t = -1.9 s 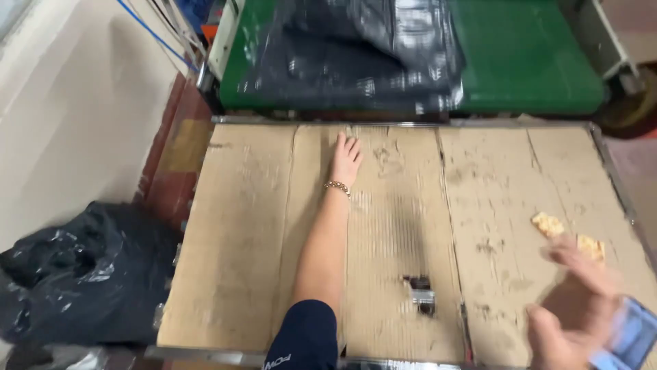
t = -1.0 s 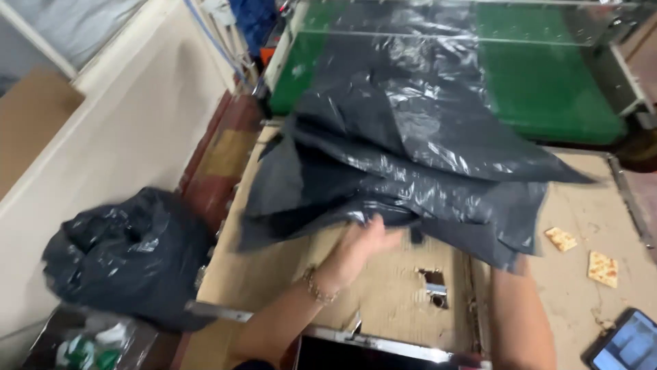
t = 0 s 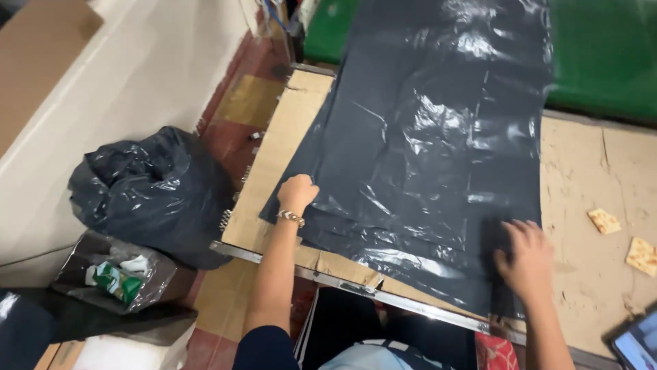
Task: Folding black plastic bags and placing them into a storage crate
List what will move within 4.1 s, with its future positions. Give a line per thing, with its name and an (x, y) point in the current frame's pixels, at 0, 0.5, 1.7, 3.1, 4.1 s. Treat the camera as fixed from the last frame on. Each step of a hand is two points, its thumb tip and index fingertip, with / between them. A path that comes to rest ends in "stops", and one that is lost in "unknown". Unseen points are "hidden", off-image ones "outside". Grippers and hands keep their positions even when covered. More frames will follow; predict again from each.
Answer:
stack of black plastic bags: (431, 144) (427, 145) (441, 140) (437, 140) (436, 161)
left hand: (311, 190)/(309, 190) (374, 227)/(378, 217) (367, 184)/(377, 181) (459, 157)/(467, 137) (454, 323)/(463, 289)
right hand: (500, 254)/(506, 224) (437, 262)/(445, 236) (493, 267)/(513, 268) (525, 224)/(529, 226) (515, 247)/(520, 249)

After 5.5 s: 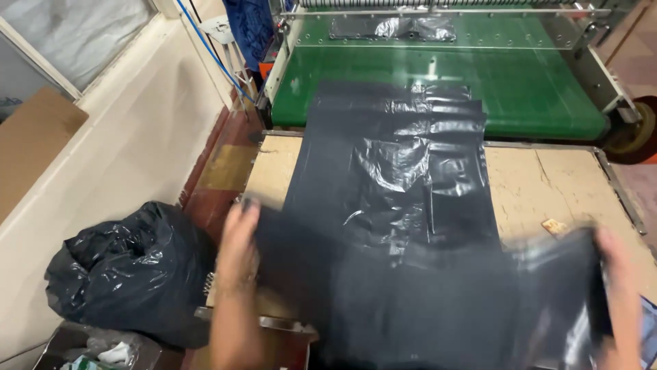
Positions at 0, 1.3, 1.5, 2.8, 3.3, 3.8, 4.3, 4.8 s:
stack of black plastic bags: (400, 226) (390, 177) (390, 184) (390, 204) (391, 207) (381, 217) (383, 224) (389, 241)
left hand: (238, 221)/(244, 203) (296, 235)/(292, 240) (283, 253)/(274, 260) (333, 131)/(332, 135) (377, 207)/(381, 186) (374, 207)/(378, 196) (372, 207)/(377, 195) (341, 204)/(342, 186)
right hand: (606, 199)/(571, 194) (508, 258)/(519, 280) (501, 276)/(505, 284) (352, 237)/(349, 207) (407, 187)/(406, 171) (447, 148)/(466, 143) (440, 153)/(454, 142) (470, 190)/(477, 174)

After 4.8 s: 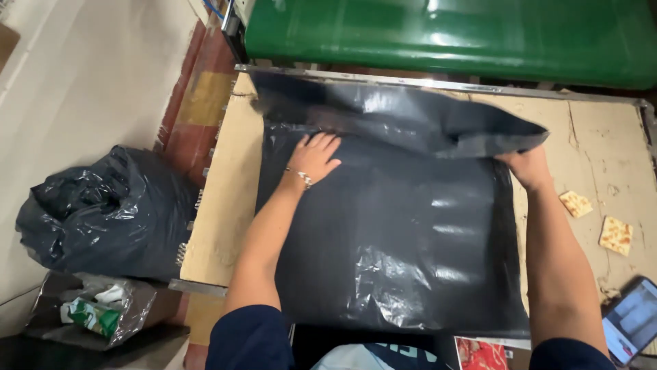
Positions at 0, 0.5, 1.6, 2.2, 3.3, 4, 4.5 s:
stack of black plastic bags: (390, 206) (392, 228) (388, 221) (387, 230) (390, 217) (387, 217) (385, 211)
left hand: (338, 161)/(339, 138) (278, 158)/(278, 143) (317, 196)/(318, 179) (313, 215)/(308, 210) (275, 229)/(282, 225) (359, 239)/(345, 207) (327, 193)/(303, 165)
right hand: (492, 151)/(503, 131) (493, 176)/(493, 168) (463, 197)/(463, 183) (471, 220)/(471, 220) (496, 251)/(496, 247) (403, 231)/(417, 202) (426, 189)/(443, 162)

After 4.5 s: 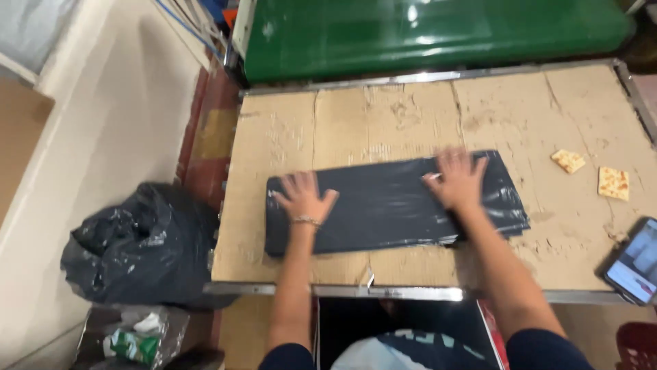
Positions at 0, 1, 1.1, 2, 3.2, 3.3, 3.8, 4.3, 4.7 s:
stack of black plastic bags: (390, 203) (442, 213) (441, 216) outside outside hidden hidden hidden hidden
stack of black plastic bags: hidden hidden hidden (518, 109) (425, 136) (406, 133) (384, 129) (374, 128) (394, 139)
left hand: (334, 194)/(308, 171) (386, 206)/(372, 216) (398, 200)/(378, 198) (576, 263)/(572, 235) (327, 235)/(323, 225) (316, 243)/(310, 233) (307, 251)/(302, 239) (440, 295)/(445, 292) (318, 188)/(340, 169)
right hand: (425, 177)/(437, 150) (462, 244)/(438, 248) (467, 248)/(443, 256) outside (511, 182)/(529, 169) (490, 164)/(512, 160) (482, 157)/(480, 153) (462, 152)/(467, 150) (538, 134)/(530, 123)

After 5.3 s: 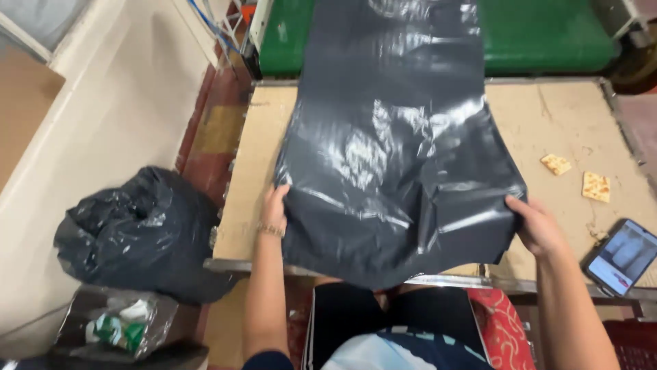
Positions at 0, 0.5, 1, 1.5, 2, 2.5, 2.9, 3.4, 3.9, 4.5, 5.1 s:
stack of black plastic bags: (395, 139) (392, 167) (394, 112) (390, 156) (387, 144) (381, 144) (378, 155) (386, 179) (385, 196) (386, 189) (381, 164)
left hand: (288, 187)/(289, 180) (254, 189)/(259, 173) (287, 182)/(282, 192) (280, 254)/(274, 265) (280, 245)/(272, 254) (380, 170)/(384, 150) (378, 168)/(379, 145) (315, 148)/(306, 141) (278, 164)/(279, 150) (322, 149)/(320, 131) (283, 116)/(280, 114)
right hand: (509, 199)/(502, 196) (598, 152)/(598, 140) (488, 177)/(495, 177) (512, 251)/(521, 231) (493, 208)/(501, 187) (402, 148)/(396, 129) (435, 105)/(450, 75) (461, 146)/(458, 137) (469, 163)/(462, 156) (485, 157)/(470, 151) (471, 102)/(469, 100)

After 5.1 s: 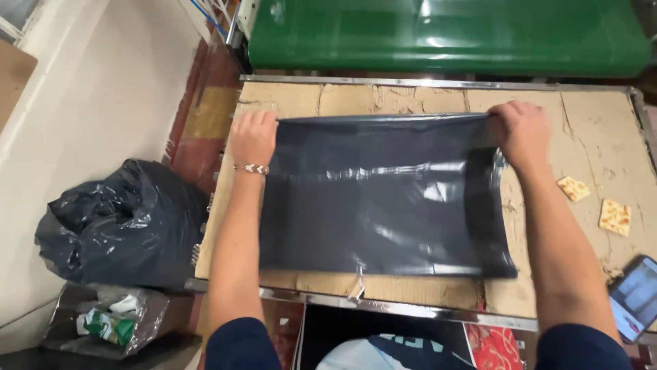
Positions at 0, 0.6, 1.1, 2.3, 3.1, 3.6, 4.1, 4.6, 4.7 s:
stack of black plastic bags: (385, 195) (386, 217) (387, 223) (383, 223) (436, 229) (437, 232) (464, 261) outside outside
left hand: (275, 126)/(272, 124) (271, 241)/(275, 240) (383, 249)/(380, 221) (320, 265)/(313, 263) (373, 218)/(362, 227) (401, 203)/(386, 196) (440, 239)/(438, 234) (516, 297)/(521, 283) (527, 315)/(536, 304)
right hand: (491, 121)/(489, 118) (481, 263)/(482, 259) (371, 246)/(380, 212) (352, 278)/(352, 238) (437, 277)/(435, 267) (445, 298)/(440, 288) (509, 281)/(522, 258) outside outside

